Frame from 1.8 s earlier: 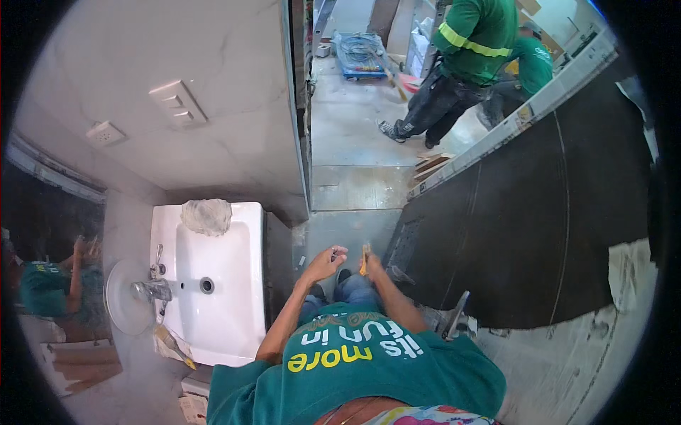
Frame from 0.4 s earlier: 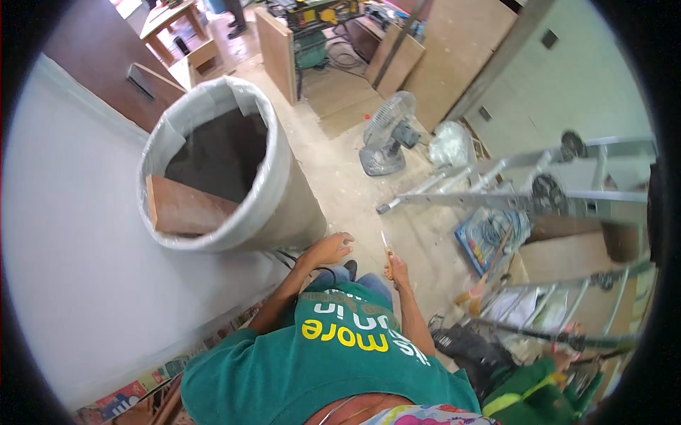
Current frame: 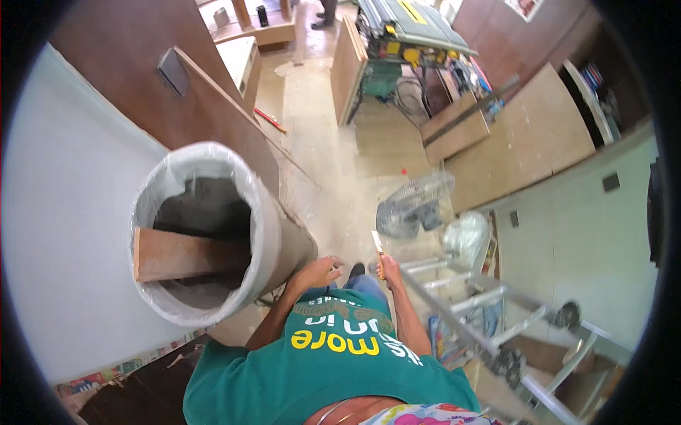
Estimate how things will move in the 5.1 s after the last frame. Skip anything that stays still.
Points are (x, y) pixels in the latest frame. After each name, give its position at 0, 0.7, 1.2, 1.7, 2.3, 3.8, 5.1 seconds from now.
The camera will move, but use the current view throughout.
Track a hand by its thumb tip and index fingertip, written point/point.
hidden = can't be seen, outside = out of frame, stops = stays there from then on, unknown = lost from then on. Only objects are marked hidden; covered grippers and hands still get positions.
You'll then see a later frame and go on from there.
yellow utility knife: (380, 252) (323, 141) (322, 102) (301, 57) (337, 30) outside outside
left hand: (341, 273)/(342, 264) (310, 135)/(305, 133) (322, 63)/(319, 64) (286, 42)/(283, 46) (292, 1)/(290, 2) outside outside
right hand: (383, 254)/(380, 257) (323, 142)/(325, 148) (323, 103)/(324, 109) (302, 57)/(303, 62) (337, 30)/(337, 33) outside outside

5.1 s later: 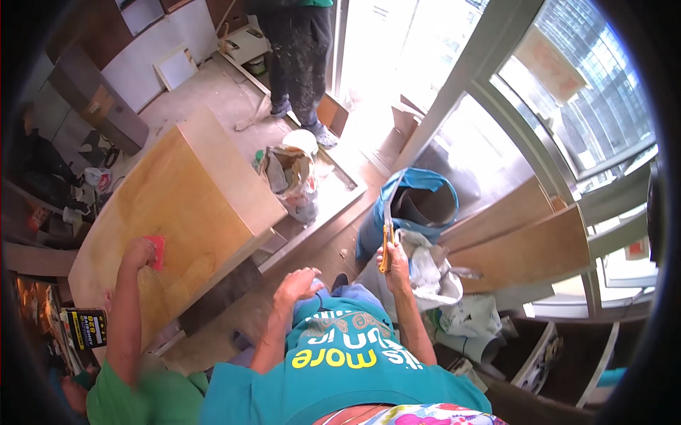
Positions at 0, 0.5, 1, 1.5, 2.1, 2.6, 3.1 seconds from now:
yellow utility knife: (387, 236) (395, 153) (413, 110) (392, 106) (390, 108) (391, 95) (400, 87)
left hand: (321, 286)/(318, 273) (335, 216)/(331, 208) (339, 163)/(338, 157) (347, 119)/(343, 116) (363, 85)/(356, 88) (365, 67)/(361, 69) (359, 48)/(357, 50)
right hand: (390, 243)/(387, 240) (396, 151)/(394, 152) (412, 110)/(412, 112) (391, 108)/(391, 111) (389, 108)/(389, 112) (390, 96)/(391, 99) (398, 86)/(399, 90)

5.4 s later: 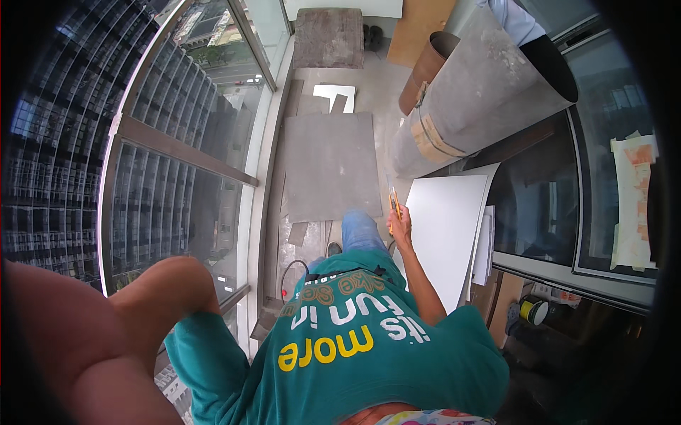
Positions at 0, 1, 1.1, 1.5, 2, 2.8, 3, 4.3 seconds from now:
yellow utility knife: (396, 204) (381, 62) (373, 56) (386, 24) outside outside outside (423, 55)
white laminate strip with gray-brown back: (346, 5) (346, 5) (346, 5) (346, 5) outside outside outside (394, 36)
right hand: (392, 210)/(394, 207) (380, 63)/(381, 63) (378, 58)/(379, 58) (380, 27)/(384, 29) outside outside outside (428, 53)/(425, 54)

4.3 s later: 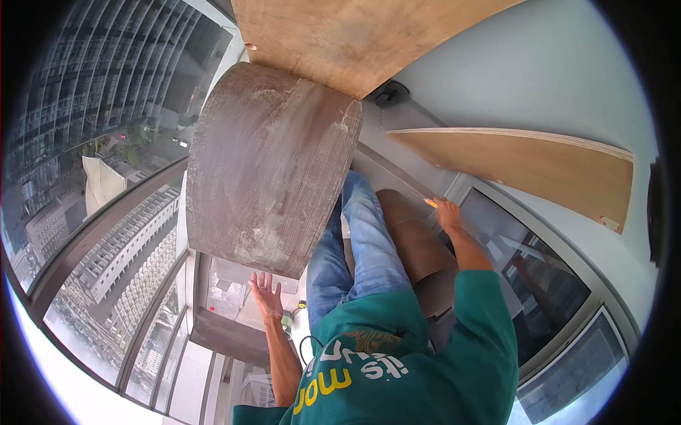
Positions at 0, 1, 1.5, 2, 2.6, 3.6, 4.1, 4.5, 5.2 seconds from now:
yellow utility knife: (431, 203) (408, 167) (367, 105) (381, 108) (371, 105) (382, 112) (317, 79) (382, 116) (420, 132)
white laminate strip with gray-brown back: (398, 188) (396, 172) stops
left hand: (249, 282)/(256, 273) (352, 156)/(356, 122) (343, 161)/(349, 129) (341, 165)/(347, 134) (336, 169)/(344, 138) (335, 173)/(344, 140) (335, 170)/(344, 139) (334, 174)/(342, 137) (336, 167)/(343, 135)
right hand: (439, 207)/(437, 202) (408, 174)/(408, 166) (377, 114)/(377, 104) (393, 119)/(392, 105) (388, 115)/(379, 102) (401, 124)/(385, 107) (334, 86)/(323, 76) (396, 121)/(385, 109) (440, 152)/(432, 128)

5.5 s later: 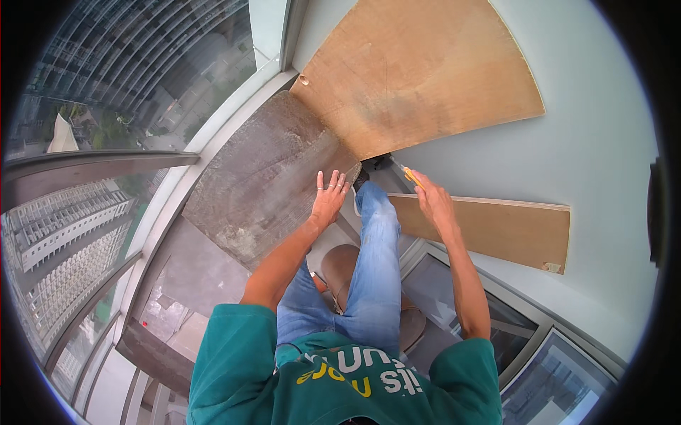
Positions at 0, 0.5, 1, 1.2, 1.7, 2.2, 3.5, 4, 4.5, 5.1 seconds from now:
yellow utility knife: (411, 175) (346, 126) (353, 147) (344, 131) (342, 139) (361, 158) (345, 142) (365, 157) (375, 174) (351, 148)
left hand: (334, 211)/(349, 183) (332, 212)/(348, 187) (329, 213)/(345, 188) (329, 213)/(344, 189) (329, 212)/(344, 190) (330, 212)/(343, 190) (324, 215)/(338, 191) stops
right hand: (421, 188)/(417, 171) (352, 136)/(346, 124) (363, 156)/(355, 142) (359, 144)/(350, 129) (351, 148)/(346, 140) (376, 172)/(368, 156) (357, 156)/(350, 142) (381, 175)/(370, 155) (389, 190)/(379, 172) (364, 161)/(355, 147)

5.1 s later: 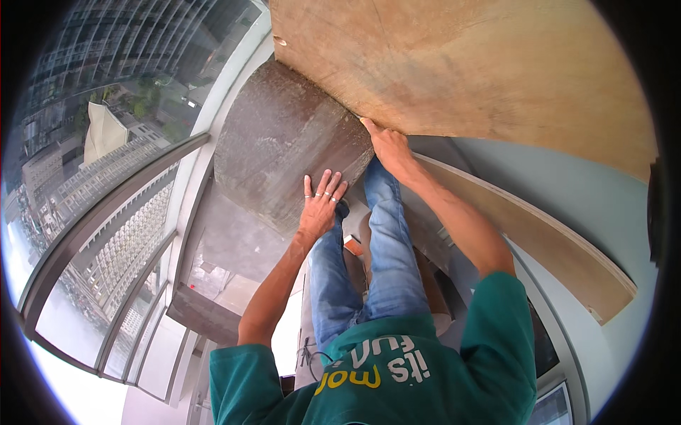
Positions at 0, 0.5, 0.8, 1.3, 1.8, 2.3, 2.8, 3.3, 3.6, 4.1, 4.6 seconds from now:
yellow utility knife: (363, 120) (353, 113) (348, 108) (312, 75) (325, 93) (321, 89) (315, 82) (396, 144) (379, 127) (379, 131) (402, 151)
right hand: (381, 137)/(369, 117) (375, 134)/(359, 109) (364, 123)/(353, 104) (329, 89)/(318, 71) (351, 109)/(331, 88) (329, 93)/(328, 87) (328, 92)/(320, 80) (419, 166)/(404, 141) (405, 149)/(388, 122) (405, 155)/(388, 129) (423, 171)/(405, 145)

